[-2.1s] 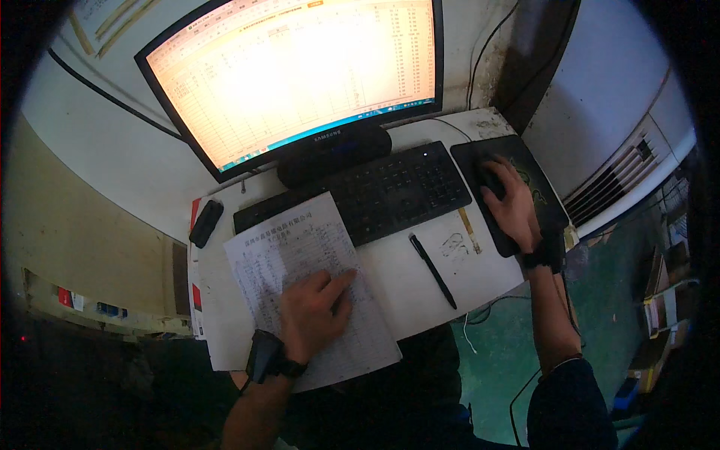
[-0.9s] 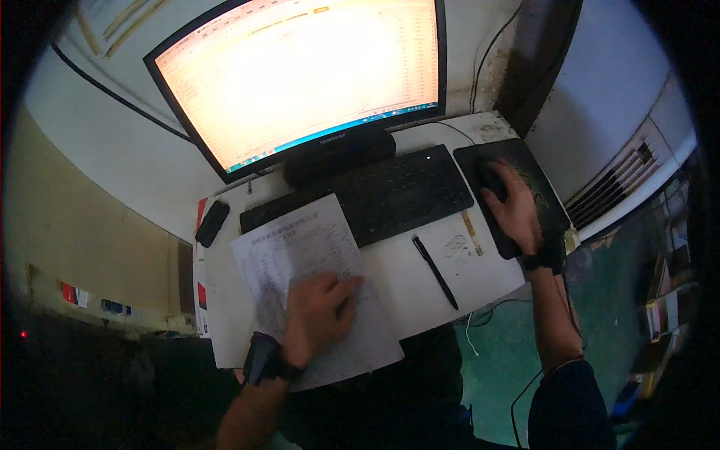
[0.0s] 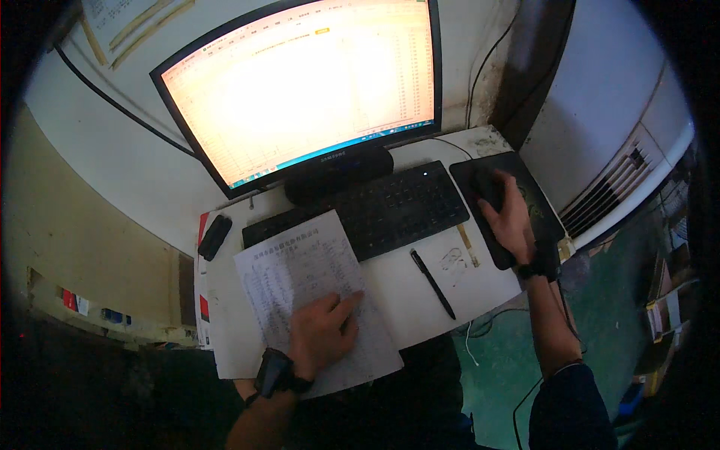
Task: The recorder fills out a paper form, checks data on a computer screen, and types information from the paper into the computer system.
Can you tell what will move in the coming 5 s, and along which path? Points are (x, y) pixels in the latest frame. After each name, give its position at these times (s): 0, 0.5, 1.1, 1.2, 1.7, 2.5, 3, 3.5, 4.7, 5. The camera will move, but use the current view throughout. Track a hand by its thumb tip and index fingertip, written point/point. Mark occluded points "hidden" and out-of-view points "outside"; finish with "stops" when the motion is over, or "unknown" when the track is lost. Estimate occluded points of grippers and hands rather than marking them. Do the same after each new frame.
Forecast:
left hand: (350, 317)/(358, 296) (349, 321)/(358, 299) (349, 317)/(359, 298) (349, 317)/(360, 298) (348, 317)/(360, 299) (349, 319)/(361, 305) (349, 320)/(364, 307) (350, 323)/(364, 314) stops
right hand: (485, 203)/(496, 173) (481, 206)/(485, 182) (483, 203)/(485, 179) (484, 203)/(487, 178) (485, 204)/(487, 180) (484, 204)/(486, 179) (485, 206)/(487, 177) (485, 206)/(493, 176) (484, 208)/(484, 183) (485, 210)/(483, 184)

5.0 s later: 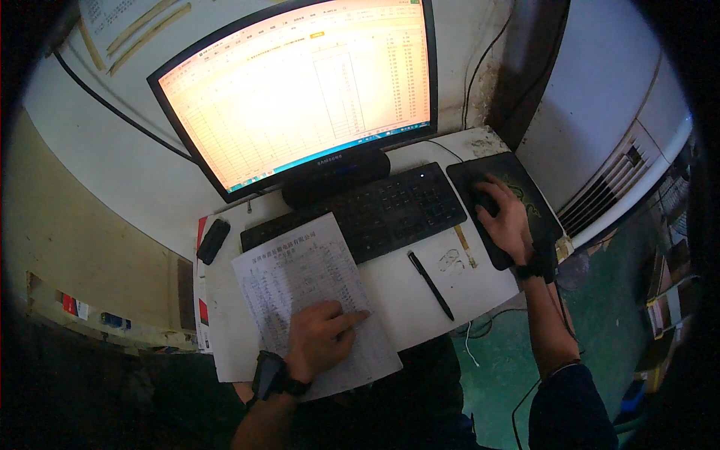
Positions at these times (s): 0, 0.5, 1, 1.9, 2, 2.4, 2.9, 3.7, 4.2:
printed paper form: (315, 303) (315, 303) (315, 303) (317, 303) (314, 291) (324, 290) stops
black pen: (430, 286) (430, 286) (430, 286) (431, 284) (434, 264) (383, 313) (369, 301) (374, 296) (378, 293)
left hand: (346, 325)/(362, 316) (348, 326)/(362, 315) (348, 325)/(362, 315) (333, 387)/(319, 354) (341, 375)/(325, 342) (305, 329)/(291, 318) stops
right hand: (480, 211)/(478, 185) (481, 210)/(479, 185) (480, 207)/(480, 184) (437, 296)/(447, 283) (436, 288)/(443, 275) (359, 320)/(359, 311) (351, 315)/(354, 307) (356, 311)/(359, 301) (357, 308)/(362, 301)

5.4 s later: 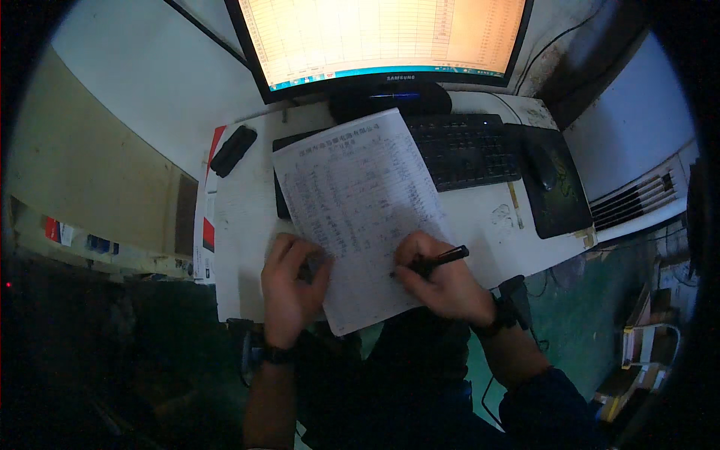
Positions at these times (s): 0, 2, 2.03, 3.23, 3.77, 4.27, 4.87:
printed paper form: (361, 220) (376, 224) (378, 225) (354, 160) stops
black pen: (431, 262) hidden hidden hidden (485, 246) stops
spiral notebook: hidden hidden hidden (347, 330) (321, 288) (295, 290) (342, 285)
left hand: (326, 263)/(317, 253) (310, 251)/(306, 243) (311, 251)/(306, 243) (333, 407)/(327, 385) (349, 358)/(350, 348) (298, 366)/(301, 346) (354, 359)/(355, 340)
right hand: (401, 273)/(405, 268) (459, 295)/(450, 300) (456, 289)/(448, 291) (504, 389)/(501, 380) (499, 197)/(507, 200) (523, 174)/(531, 145) (529, 179)/(531, 152)

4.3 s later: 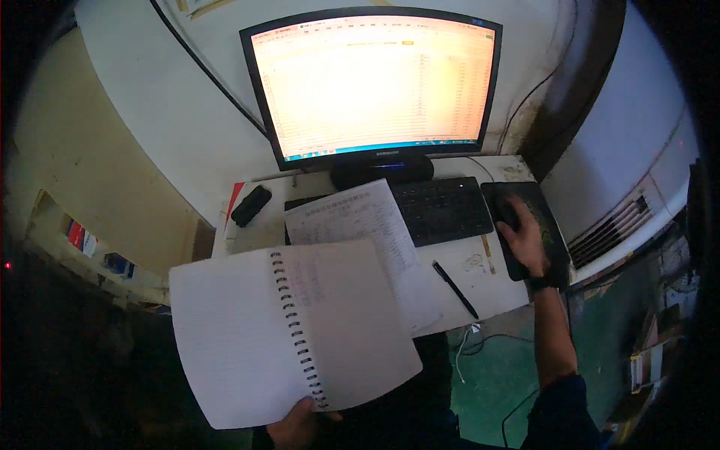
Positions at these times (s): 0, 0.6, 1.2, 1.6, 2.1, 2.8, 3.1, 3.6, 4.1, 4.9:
spiral notebook: (297, 330) (339, 323) (334, 328) (332, 327) (335, 325) (325, 327) (326, 326) (328, 325) (329, 326) (339, 326)
left hand: (294, 396)/(298, 379) (346, 385)/(348, 371) (331, 391)/(331, 375) (326, 399)/(325, 390) (311, 399)/(332, 390) (326, 384)/(327, 375) (306, 398)/(324, 376) (333, 403)/(342, 383) (333, 392)/(336, 378) (348, 390)/(343, 377)
right hand: (502, 226)/(509, 199) (508, 230)/(509, 206) (507, 226)/(512, 204) (504, 225)/(509, 204) (506, 224)/(510, 203) (474, 238)/(483, 216) (475, 241)/(483, 217) (461, 230)/(476, 207) (468, 224)/(483, 206) (478, 232)/(489, 208)

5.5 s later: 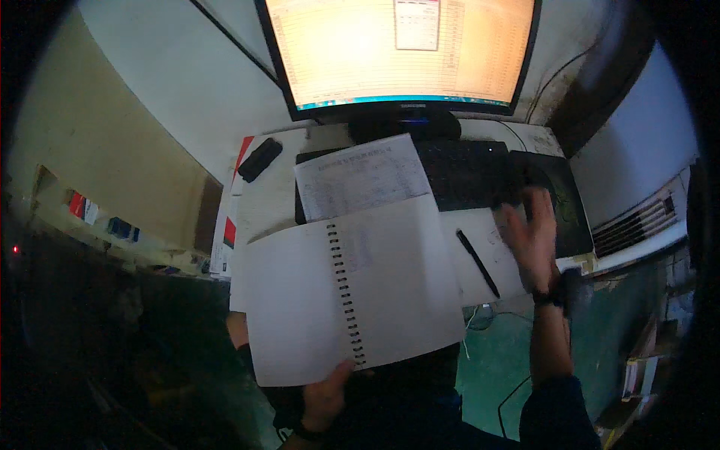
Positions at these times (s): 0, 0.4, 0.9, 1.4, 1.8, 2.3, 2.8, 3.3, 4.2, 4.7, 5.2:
black pen: (478, 263) (510, 239) (443, 274) (440, 278) (441, 274) (455, 269) (445, 282) (449, 276) (451, 273) (503, 247) (503, 247)
spiral notebook: (347, 294) (368, 302) (401, 300) (399, 303) (397, 303) (398, 302) (397, 303) (397, 303) (397, 305) (383, 299) (356, 294)
left hand: (349, 366)/(344, 353) (373, 366)/(381, 359) (395, 373)/(405, 371) (387, 373)/(400, 369) (387, 375)/(400, 371) (385, 373)/(400, 371) (388, 379)/(399, 370) (387, 375)/(399, 373) (385, 376)/(400, 373) (360, 371)/(356, 359) (335, 367)/(327, 351)
right hand: (509, 210)/(522, 193) (501, 262)/(508, 258) (412, 284)/(419, 277) (412, 284)/(417, 281) (414, 280)/(420, 277) (425, 278)/(432, 269) (418, 286)/(423, 281) (418, 283)/(424, 277) (421, 279)/(427, 274) (515, 249)/(524, 234) (531, 198)/(547, 174)

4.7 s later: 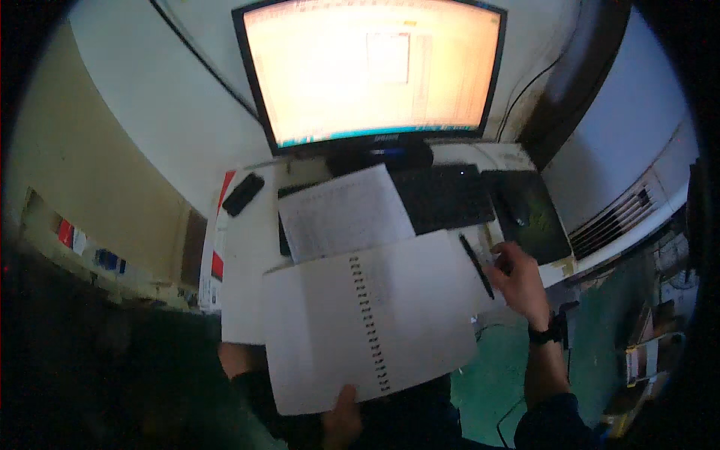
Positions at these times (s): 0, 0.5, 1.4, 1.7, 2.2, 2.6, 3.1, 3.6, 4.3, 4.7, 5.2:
black pen: (477, 265) (477, 265) (477, 265) (477, 265) (477, 265) (477, 265) (481, 261) (484, 289) (439, 303) (441, 302) (440, 295)
spiral notebook: (369, 324) (342, 321) (352, 319) (344, 323) (338, 320) (340, 323) (349, 326) (373, 327) (380, 331) stops
left hand: (353, 395)/(348, 384) (329, 394)/(319, 379) (362, 390)/(359, 378) (358, 389)/(354, 377) (343, 390)/(341, 376) (326, 387)/(318, 377) (352, 391)/(339, 367) (380, 403)/(382, 391) (385, 397)/(393, 391) (388, 405)/(393, 395) (385, 399)/(388, 387)
right hand: (493, 263)/(501, 247) (505, 213)/(519, 188) (490, 222)/(497, 198) (481, 226)/(491, 201) (464, 218)/(476, 194) (463, 226)/(474, 204) (482, 264)/(493, 252) (456, 289)/(461, 282) (411, 309)/(415, 303) (412, 310)/(416, 305) (411, 304)/(417, 298)

